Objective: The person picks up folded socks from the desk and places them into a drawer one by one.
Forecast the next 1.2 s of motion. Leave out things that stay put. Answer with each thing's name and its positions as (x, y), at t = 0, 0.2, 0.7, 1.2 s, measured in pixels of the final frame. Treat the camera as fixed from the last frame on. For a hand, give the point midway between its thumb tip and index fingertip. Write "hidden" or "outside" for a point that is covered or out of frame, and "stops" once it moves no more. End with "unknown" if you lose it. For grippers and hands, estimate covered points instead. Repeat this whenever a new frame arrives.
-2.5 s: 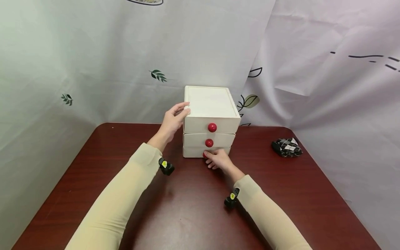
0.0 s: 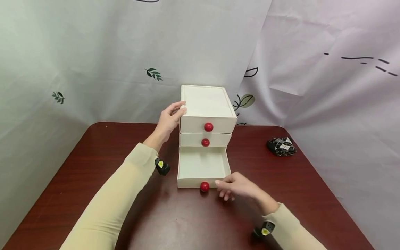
right hand: (215, 190) (233, 177) (281, 146) (291, 144)

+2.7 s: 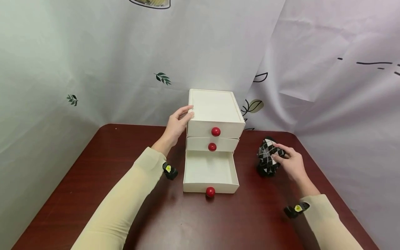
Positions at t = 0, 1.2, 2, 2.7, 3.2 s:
folded black argyle socks: (269, 156) (208, 164) (209, 170) (209, 166) (209, 166)
right hand: (273, 150) (211, 160) (213, 164) (210, 200) (204, 182)

